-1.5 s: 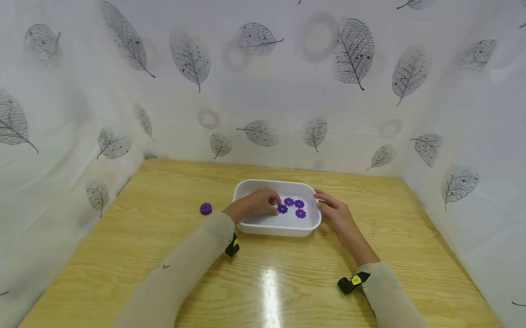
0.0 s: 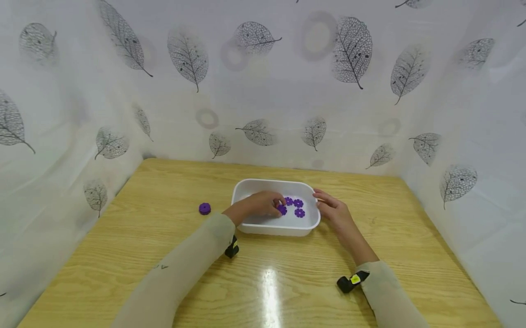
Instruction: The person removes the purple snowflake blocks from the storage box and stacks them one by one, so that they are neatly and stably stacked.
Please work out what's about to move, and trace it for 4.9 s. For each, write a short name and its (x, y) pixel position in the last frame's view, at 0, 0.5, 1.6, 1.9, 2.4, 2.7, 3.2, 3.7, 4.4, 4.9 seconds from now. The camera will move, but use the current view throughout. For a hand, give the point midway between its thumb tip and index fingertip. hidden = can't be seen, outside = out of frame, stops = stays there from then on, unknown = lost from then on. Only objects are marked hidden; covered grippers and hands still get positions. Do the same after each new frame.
purple snowflake block: (282, 210) (281, 210) (279, 196) (268, 191) (246, 193) (232, 194) (213, 197) (202, 201) (204, 206) (205, 207)
left hand: (283, 211) (283, 212) (282, 200) (271, 195) (248, 195) (234, 196) (213, 197) (203, 201) (205, 206) (205, 207)

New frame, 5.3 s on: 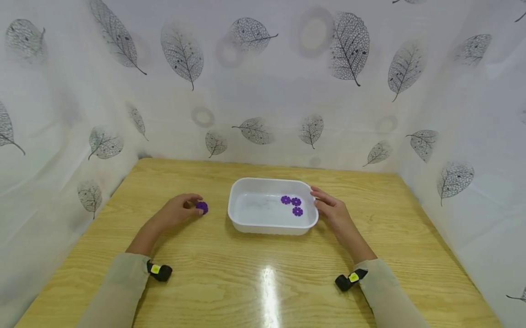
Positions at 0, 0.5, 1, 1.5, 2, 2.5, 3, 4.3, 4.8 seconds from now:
left hand: (201, 205) (208, 191) (246, 191) (273, 191) (293, 198) (301, 208) (300, 212) stops

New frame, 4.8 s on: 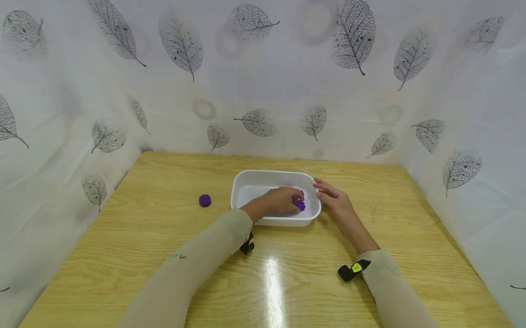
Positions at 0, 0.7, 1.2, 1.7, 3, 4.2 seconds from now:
purple snowflake block: (300, 206) (303, 198) (298, 186) (276, 183) (204, 184) (205, 198)
left hand: (301, 208) (304, 199) (299, 188) (277, 185) (204, 185) (204, 199)

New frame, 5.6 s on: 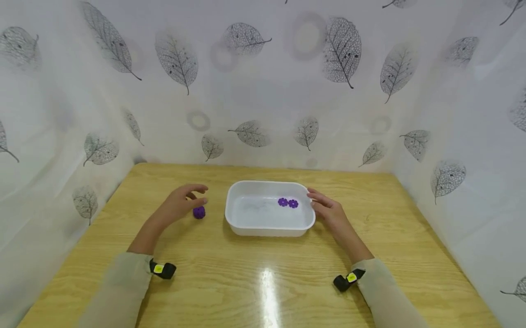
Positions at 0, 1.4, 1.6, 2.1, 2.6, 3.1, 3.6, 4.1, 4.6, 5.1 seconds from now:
left hand: (207, 194) (286, 199) (286, 202) (283, 208) (283, 210) (284, 209) (284, 210) (284, 211) (284, 205) (281, 196)

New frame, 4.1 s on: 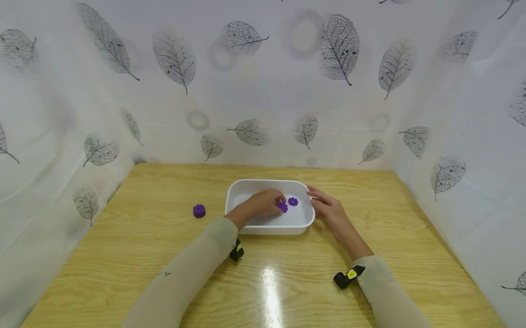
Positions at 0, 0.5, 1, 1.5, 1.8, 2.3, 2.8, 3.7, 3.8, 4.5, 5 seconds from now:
purple snowflake block: (283, 207) (283, 202) (279, 191) (266, 193) (252, 191) (228, 195) (209, 197) (198, 206) stops
left hand: (284, 209) (284, 204) (280, 195) (267, 195) (252, 194) (228, 197) (208, 198) (198, 207) stops

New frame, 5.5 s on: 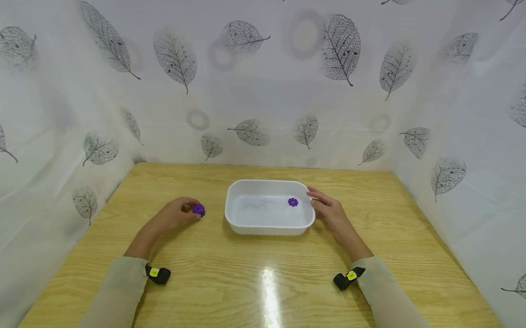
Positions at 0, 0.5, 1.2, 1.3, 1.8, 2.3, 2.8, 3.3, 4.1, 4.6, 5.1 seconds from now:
left hand: (199, 210) (199, 210) (198, 208) (197, 205) (220, 193) (264, 192) (286, 194) (294, 196) (293, 204) stops

